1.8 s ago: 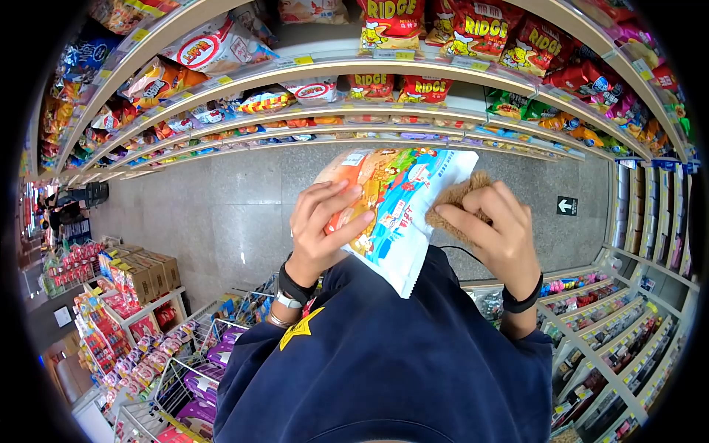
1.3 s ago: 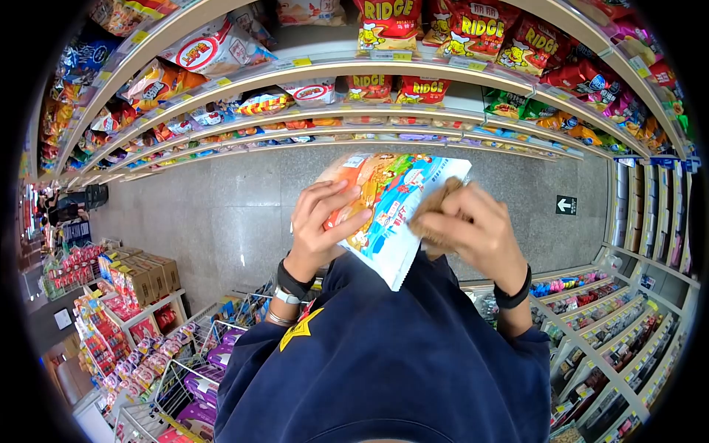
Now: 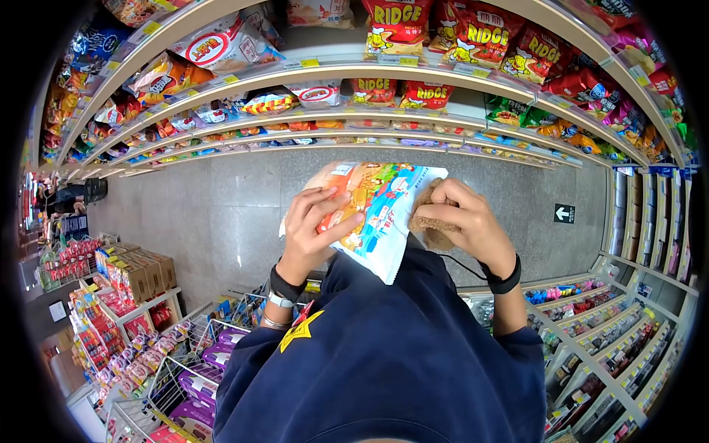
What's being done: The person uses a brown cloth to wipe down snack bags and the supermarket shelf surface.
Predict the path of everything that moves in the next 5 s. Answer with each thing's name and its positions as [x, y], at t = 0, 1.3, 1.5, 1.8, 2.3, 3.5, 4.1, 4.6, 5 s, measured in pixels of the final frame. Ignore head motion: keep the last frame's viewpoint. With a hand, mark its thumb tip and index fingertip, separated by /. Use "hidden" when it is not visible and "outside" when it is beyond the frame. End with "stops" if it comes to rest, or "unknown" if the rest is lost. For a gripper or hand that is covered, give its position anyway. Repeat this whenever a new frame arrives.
white Oishi shrimp flakes bag with blue oval logo: [366, 210] [386, 219] [388, 217] [384, 218] [391, 222] [368, 204] [355, 198] [385, 216] [357, 196]
brown cloth: [432, 221] [498, 221] [448, 232] [454, 231] [478, 224] [466, 187] [411, 216] [457, 173] [411, 224]
left hand: [350, 225]/[363, 215] [371, 239]/[378, 225] [372, 237]/[381, 225] [371, 240]/[378, 224] [375, 243]/[392, 233] [317, 204]/[353, 192] [314, 198]/[354, 187] [347, 205]/[362, 198] [321, 192]/[347, 186]
right hand: [425, 232]/[421, 221] [492, 217]/[506, 204] [427, 247]/[427, 230] [441, 234]/[444, 220] [473, 210]/[481, 197] [468, 174]/[473, 152] [402, 243]/[399, 225] [436, 176]/[444, 164] [402, 244]/[395, 228]

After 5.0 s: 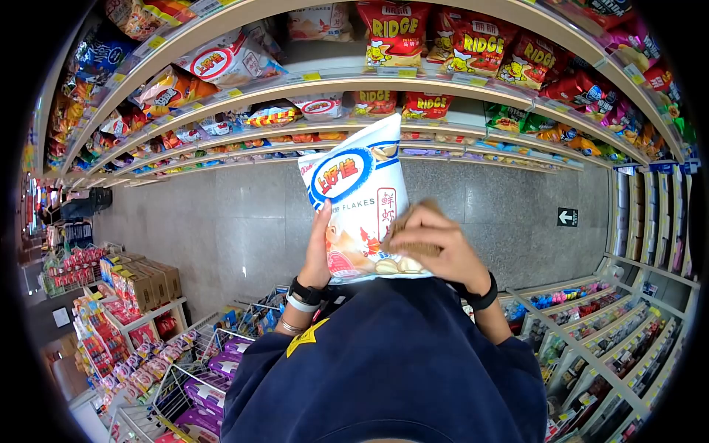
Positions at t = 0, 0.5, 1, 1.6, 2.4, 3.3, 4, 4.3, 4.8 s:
white Oishi shrimp flakes bag with blue oval logo: [360, 207] [375, 201] [390, 194] [370, 190] [336, 163] [368, 151] [407, 170] [390, 179] [394, 183]
brown cloth: [412, 233] [472, 223] [452, 190] [419, 191] [378, 219] [405, 203] [433, 225] [436, 237] [444, 169]
left hand: [325, 204]/[350, 197] [359, 204]/[345, 188] [390, 217]/[358, 189] [367, 204]/[340, 184] [322, 183]/[310, 175] [369, 187]/[340, 163] [368, 187]/[356, 162] [351, 181]/[369, 173] [364, 189]/[370, 174]
right hand: [404, 252]/[396, 238] [469, 218]/[474, 208] [434, 180]/[439, 163] [404, 199]/[405, 181] [367, 238]/[363, 219] [389, 211]/[408, 168] [436, 192]/[436, 187] [446, 204]/[444, 197] [426, 186]/[432, 172]

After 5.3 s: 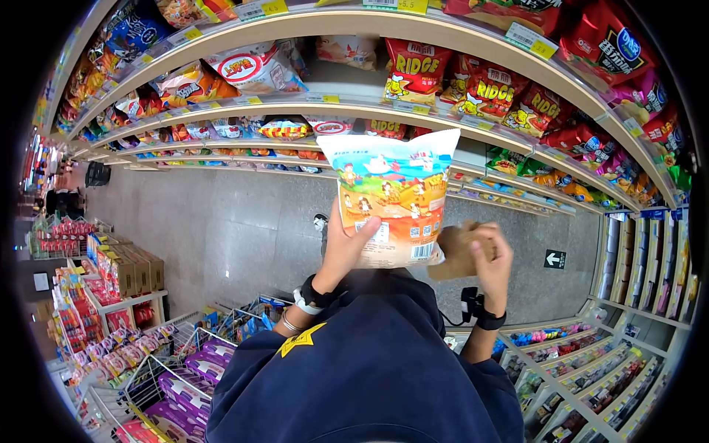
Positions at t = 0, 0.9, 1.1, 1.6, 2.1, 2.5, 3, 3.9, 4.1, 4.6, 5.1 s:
white Oishi shrimp flakes bag with blue oval logo: [390, 197] [396, 214] [409, 195] [405, 197] [406, 191] [387, 210] [353, 191] [349, 185] [370, 181] [393, 179] [409, 197]
brown cloth: [458, 251] [463, 199] [432, 222] [430, 214] [421, 213] [436, 203] [409, 239] [432, 267] [429, 239] [427, 226] [414, 250]
left hand: [376, 219]/[360, 190] [390, 250]/[358, 209] [395, 241]/[372, 203] [400, 241]/[376, 202] [391, 237]/[369, 197] [380, 233]/[361, 196] [339, 206]/[330, 187] [333, 194]/[327, 180] [367, 204]/[346, 183] [379, 220]/[371, 195] [352, 190]/[378, 201]
right hand: [471, 243]/[476, 236] [457, 206]/[460, 186] [400, 231]/[399, 207] [414, 227]/[412, 207] [394, 228]/[389, 209] [428, 203]/[432, 185] [395, 254]/[386, 246] [427, 259]/[424, 246] [421, 249]/[426, 231] [393, 213]/[392, 189] [353, 244]/[350, 227]

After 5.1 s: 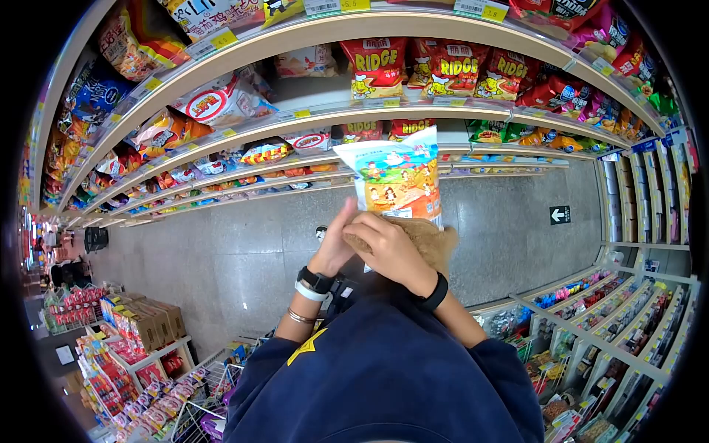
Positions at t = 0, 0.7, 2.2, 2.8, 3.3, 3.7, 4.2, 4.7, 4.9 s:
white Oishi shrimp flakes bag with blue oval logo: [399, 190] [377, 198] [264, 158] [268, 123] [319, 107] [331, 111] [297, 89] [307, 92] [301, 90]
brown cloth: [415, 241] [438, 209] [315, 182] [272, 157] [296, 173] [320, 165] [317, 106] [313, 108] [309, 106]
left hand: [342, 198]/[370, 201] [351, 195]/[381, 192] [223, 176]/[256, 157] [268, 155]/[270, 141] [277, 168]/[280, 117] [270, 132]/[270, 95] [270, 83]/[264, 72] [283, 87]/[275, 76] [288, 95]/[273, 80]
right hand: [355, 249]/[348, 234] [429, 202]/[432, 191] [311, 168]/[310, 157] [266, 156]/[274, 128] [287, 151]/[320, 117] [321, 119]/[345, 103] [320, 60]/[332, 54] [325, 72]/[333, 68] [322, 79]/[332, 70]

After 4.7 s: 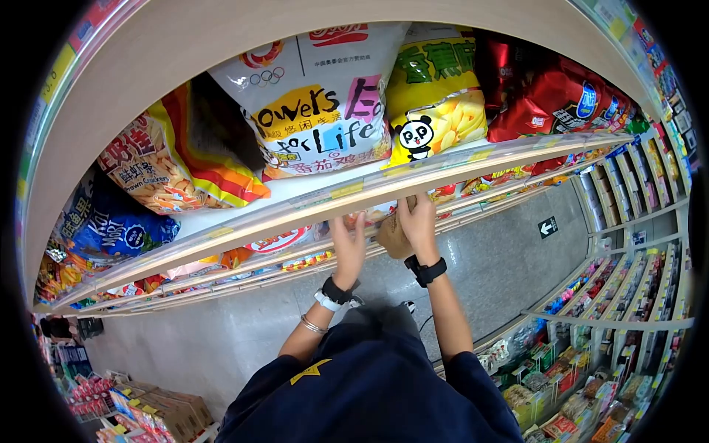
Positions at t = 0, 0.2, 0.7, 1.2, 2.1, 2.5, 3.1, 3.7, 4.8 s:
brown cloth: [397, 233] [395, 232] [408, 290] [395, 294] [252, 345] [231, 381] [232, 381] [236, 341] [247, 334]
left hand: [365, 214]/[346, 198] [369, 221]/[345, 202] [402, 289]/[380, 262] [384, 319]/[374, 314] [267, 335]/[251, 319] [192, 376]/[220, 369] [200, 374]/[227, 333] [225, 327]/[238, 313] [253, 348]/[244, 321]
right hand: [402, 193]/[406, 187] [404, 203]/[410, 193] [409, 272]/[410, 262] [398, 285]/[396, 277] [276, 352]/[266, 343] [250, 367]/[247, 365] [238, 360]/[237, 354] [247, 331]/[242, 327] [258, 333]/[262, 319]

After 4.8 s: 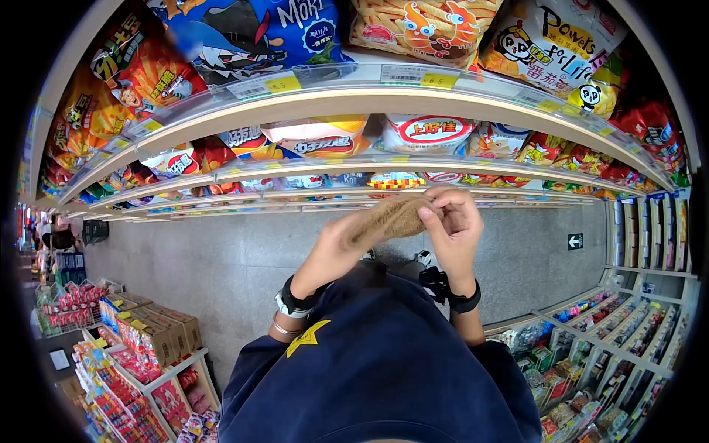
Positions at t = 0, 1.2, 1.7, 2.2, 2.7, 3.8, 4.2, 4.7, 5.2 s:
brown cloth: [390, 220] [419, 224] [423, 252] [430, 234] [449, 233] [485, 223] [450, 158] [466, 168] [478, 224]
white Oishi snack bag with red oval logo: [427, 134] [427, 134] [427, 134] [427, 134] [427, 134] [436, 137] [418, 136] [423, 140] [409, 200]
left hand: [385, 243]/[381, 206] [415, 230]/[415, 207] [419, 225]/[428, 200] [404, 195]/[426, 195] [426, 149]/[391, 110] [436, 152]/[413, 116] [427, 142]/[404, 112] [437, 131]/[411, 113] [412, 224]/[389, 201]
right hand: [417, 217]/[431, 200] [444, 235]/[440, 214] [452, 242]/[453, 227] [471, 248]/[456, 208] [475, 238]/[463, 222] [507, 234]/[500, 216] [453, 165]/[473, 129] [472, 169]/[480, 140] [492, 222]/[494, 189]

